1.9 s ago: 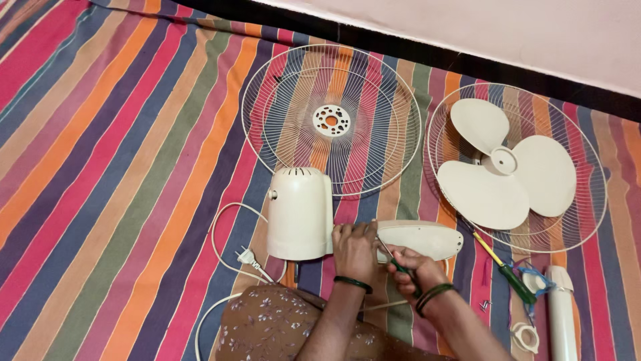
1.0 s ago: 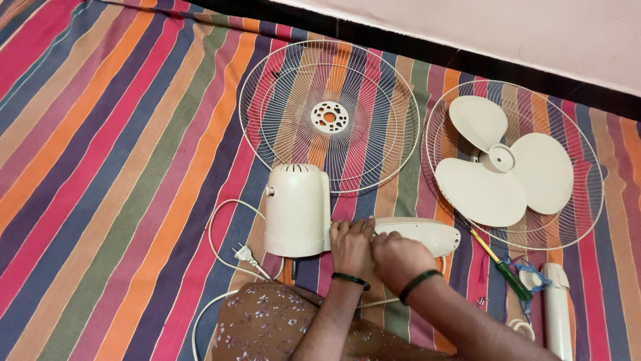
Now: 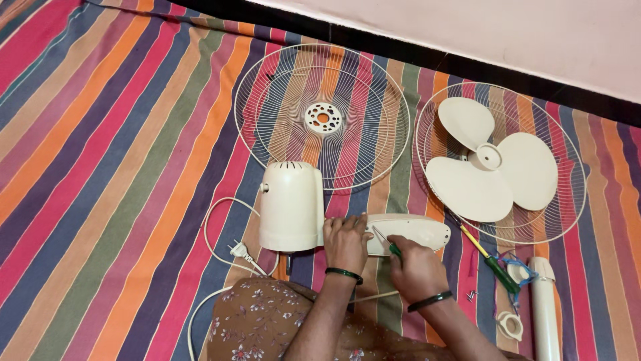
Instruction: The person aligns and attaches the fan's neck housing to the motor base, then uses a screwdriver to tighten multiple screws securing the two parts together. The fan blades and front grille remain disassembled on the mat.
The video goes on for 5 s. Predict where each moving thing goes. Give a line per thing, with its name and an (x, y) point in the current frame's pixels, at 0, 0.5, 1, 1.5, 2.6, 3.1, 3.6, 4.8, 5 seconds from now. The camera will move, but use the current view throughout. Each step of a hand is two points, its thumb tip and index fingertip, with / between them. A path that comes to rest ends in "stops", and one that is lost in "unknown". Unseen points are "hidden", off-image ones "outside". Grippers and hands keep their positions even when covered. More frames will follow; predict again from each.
small green-handled screwdriver: (394, 249) (381, 240) (376, 237) (384, 243) (388, 251) (391, 251) (455, 288) (501, 260) (502, 260)
left hand: (371, 235)/(364, 215) (370, 235)/(364, 215) (371, 240)/(365, 216) (371, 239)/(365, 215) (369, 239)/(365, 217) (370, 240)/(364, 215) (378, 238)/(379, 222) (460, 296)/(459, 293) (460, 296)/(458, 294)
right hand: (393, 256)/(392, 239) (389, 254)/(385, 241) (389, 260)/(383, 242) (387, 241)/(387, 238) (387, 241)/(379, 246) (390, 257)/(390, 247) (455, 290)/(450, 285) (499, 263)/(496, 260) (499, 263)/(495, 260)

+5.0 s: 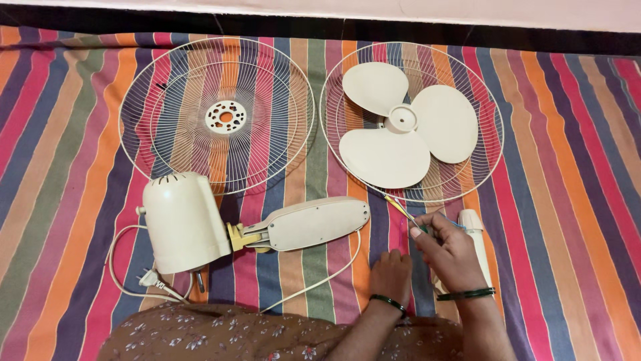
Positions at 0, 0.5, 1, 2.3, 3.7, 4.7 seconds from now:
small green-handled screwdriver: (418, 227) (417, 227) (418, 227) (314, 261) stops
small metal screw: hidden hidden hidden (300, 276) (287, 256) (286, 254)
left hand: (405, 267)/(404, 265) (407, 269)/(406, 266) (403, 271)/(406, 268) (297, 272)/(293, 262) (283, 256)/(270, 255) (280, 252)/(262, 250)
right hand: (413, 230)/(413, 227) (411, 232)/(411, 227) (411, 229)/(410, 227) (304, 271)/(303, 261) (303, 265)/(300, 254) (300, 263)/(298, 252)

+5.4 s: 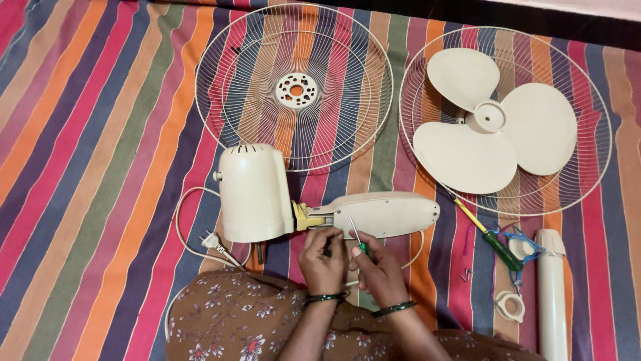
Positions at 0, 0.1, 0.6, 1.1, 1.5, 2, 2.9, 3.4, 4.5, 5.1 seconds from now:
right hand: (357, 252)/(352, 235) (357, 255)/(352, 237) (365, 270)/(360, 251) (362, 265)/(356, 245) (362, 265)/(355, 245) (362, 262)/(355, 244) (363, 265)/(357, 246) (361, 268)/(354, 246) (357, 265)/(360, 244) (367, 277)/(360, 254)

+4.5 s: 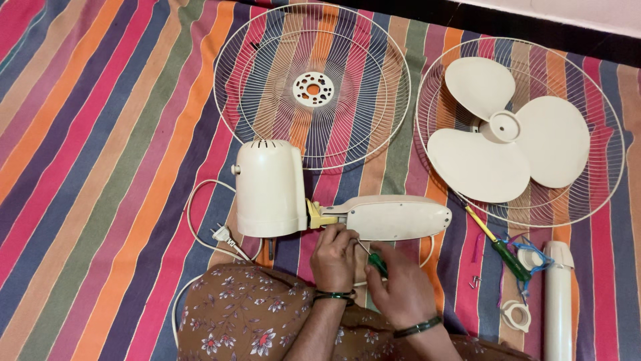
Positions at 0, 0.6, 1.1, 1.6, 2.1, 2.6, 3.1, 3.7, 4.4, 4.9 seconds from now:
left hand: (352, 239)/(354, 235) (352, 239)/(346, 225) (350, 237)/(352, 232) (351, 239)/(353, 233) (350, 238)/(351, 229) (352, 238)/(354, 233) (351, 237)/(351, 230) (352, 238)/(353, 231) (352, 238)/(356, 227) (333, 229)/(342, 200)
right hand: (372, 266)/(375, 245) (382, 279)/(377, 255) (378, 277)/(381, 253) (372, 266)/(384, 263) (373, 271)/(382, 268) (371, 280)/(377, 260) (370, 275)/(376, 262) (369, 281)/(373, 257) (369, 270)/(373, 262) (372, 263)/(374, 258)

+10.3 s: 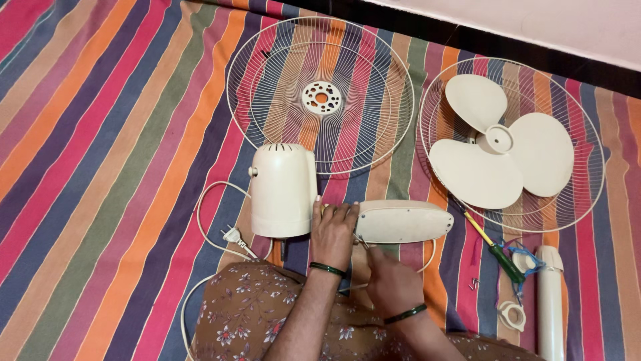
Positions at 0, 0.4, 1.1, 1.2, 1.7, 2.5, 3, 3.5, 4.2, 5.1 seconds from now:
small green-handled screwdriver: (367, 249) (377, 268) (367, 249) (374, 259) (380, 271) (378, 268) (367, 248) (375, 261) (390, 264) (381, 259)
left hand: (348, 230)/(354, 204) (351, 229)/(357, 204) (349, 232)/(355, 205) (349, 232)/(354, 204) (350, 234)/(356, 206) (350, 232)/(355, 204) (350, 235)/(355, 204) (350, 232)/(355, 203) (353, 243)/(362, 217) (350, 242)/(349, 223)
right hand: (375, 266)/(373, 254) (381, 259)/(372, 256) (375, 264)/(371, 252) (374, 258)/(371, 252) (378, 260)/(372, 256) (383, 260)/(373, 255) (376, 267)/(375, 257) (376, 255)/(373, 256) (391, 274)/(385, 255) (385, 270)/(384, 253)

